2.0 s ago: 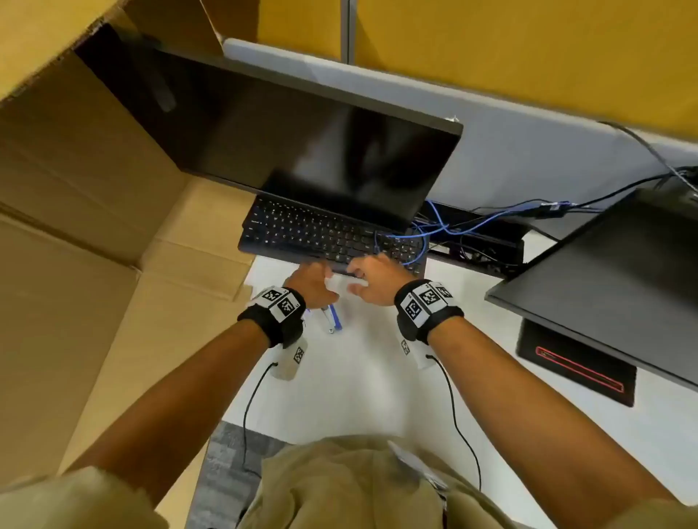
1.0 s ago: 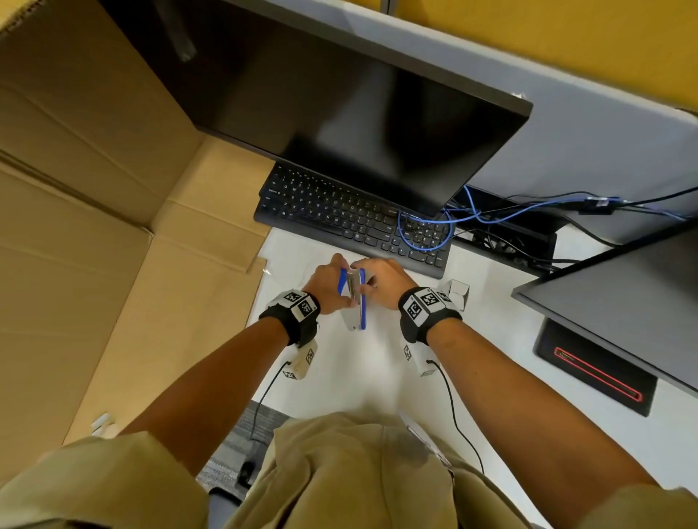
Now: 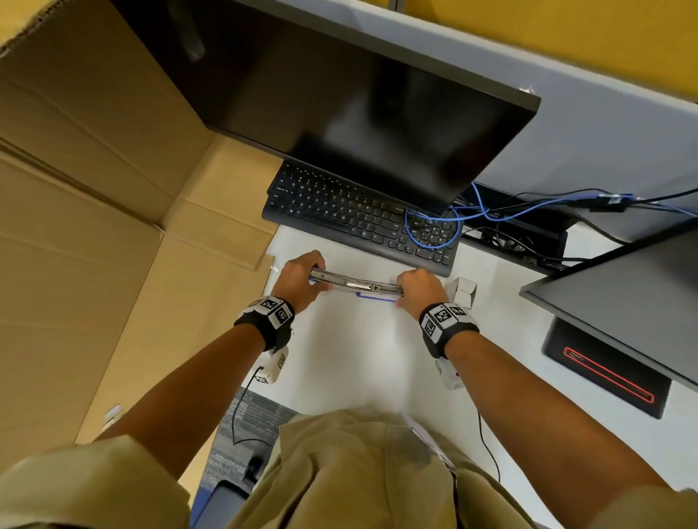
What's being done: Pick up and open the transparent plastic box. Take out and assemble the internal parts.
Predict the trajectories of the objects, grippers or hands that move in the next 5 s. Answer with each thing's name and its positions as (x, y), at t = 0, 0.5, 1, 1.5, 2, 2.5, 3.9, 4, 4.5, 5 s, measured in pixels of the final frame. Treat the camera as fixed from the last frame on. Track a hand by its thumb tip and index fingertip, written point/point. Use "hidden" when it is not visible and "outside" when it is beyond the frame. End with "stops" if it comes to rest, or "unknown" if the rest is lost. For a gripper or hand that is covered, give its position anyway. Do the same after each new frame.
blue stapler: (356, 285) (367, 287) stops
strip of metal staples: hidden hidden hidden hidden hidden hidden (443, 283) (437, 276) (422, 277) (420, 282)
left hand: (331, 287)/(323, 275) (331, 292)/(327, 277) (425, 295)/(439, 279) (447, 297)/(451, 289) (436, 314)/(449, 303) (435, 311)/(435, 286) (435, 301)/(436, 265) (423, 287)/(427, 266) (417, 277)/(419, 270) (415, 280)/(417, 275)
right hand: (401, 299)/(402, 291) (407, 294)/(405, 291) (447, 295)/(462, 278) (442, 313)/(460, 305) (449, 316)/(463, 303) (458, 313)/(451, 309) (450, 294)/(449, 291) (443, 289)/(444, 285) (416, 292)/(424, 264) (415, 299)/(420, 275)

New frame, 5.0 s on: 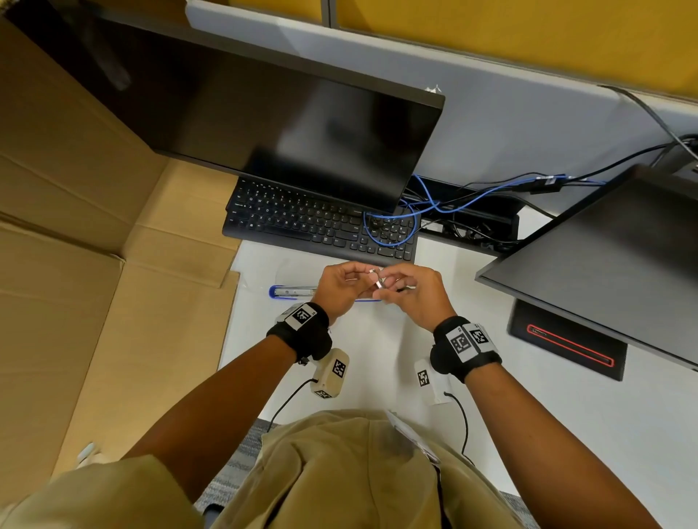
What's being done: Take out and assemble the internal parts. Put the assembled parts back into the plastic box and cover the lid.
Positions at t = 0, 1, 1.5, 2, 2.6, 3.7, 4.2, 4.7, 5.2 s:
small white staple box: (399, 296) (399, 296) (399, 296) (407, 295) (405, 296) (412, 287) stops
strip of metal staples: (378, 279) (381, 279) (400, 280) (386, 277) hidden hidden hidden hidden hidden
left hand: (374, 278)/(376, 273) (370, 272)/(372, 268) (403, 284)/(403, 274) (389, 280)/(387, 272) (384, 290)/(382, 284) (394, 319)/(394, 314) (336, 288)/(335, 285) (335, 290)/(326, 297) (343, 301)/(346, 282)
right hand: (375, 296)/(377, 273) (380, 296)/(388, 273) (415, 282)/(424, 266) (400, 302)/(412, 293) (404, 304)/(413, 297) (417, 303)/(414, 278) (351, 308)/(353, 288) (352, 301)/(347, 296) (368, 294)/(364, 290)

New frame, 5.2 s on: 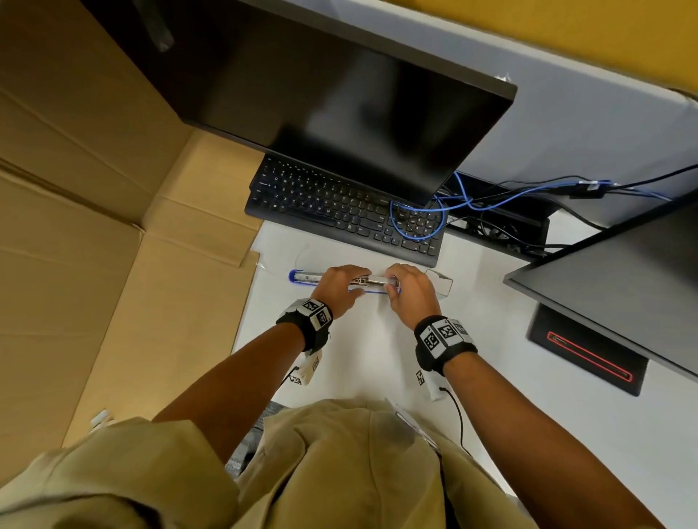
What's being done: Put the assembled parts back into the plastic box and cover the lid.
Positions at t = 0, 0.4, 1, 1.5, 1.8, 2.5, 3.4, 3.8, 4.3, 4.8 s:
blue stapler: (358, 281) (355, 289) (358, 289) (356, 288) (356, 289) (352, 291) (358, 300) (372, 299) (390, 304) (393, 302)
left hand: (364, 291)/(369, 273) (361, 297)/(365, 285) (364, 294)/(366, 283) (364, 295)/(363, 285) (363, 295)/(363, 286) (326, 294)/(320, 279) (337, 298)/(335, 283) (357, 299)/(361, 284) (371, 304)/(378, 294) (374, 303)/(378, 291)
right hand: (391, 287)/(387, 282) (381, 301)/(379, 294) (382, 301)/(380, 294) (377, 310)/(372, 300) (386, 308)/(373, 300) (397, 316)/(386, 305) (397, 307)/(384, 299) (397, 309)/(385, 301) (390, 314)/(390, 297) (396, 312)/(404, 286)

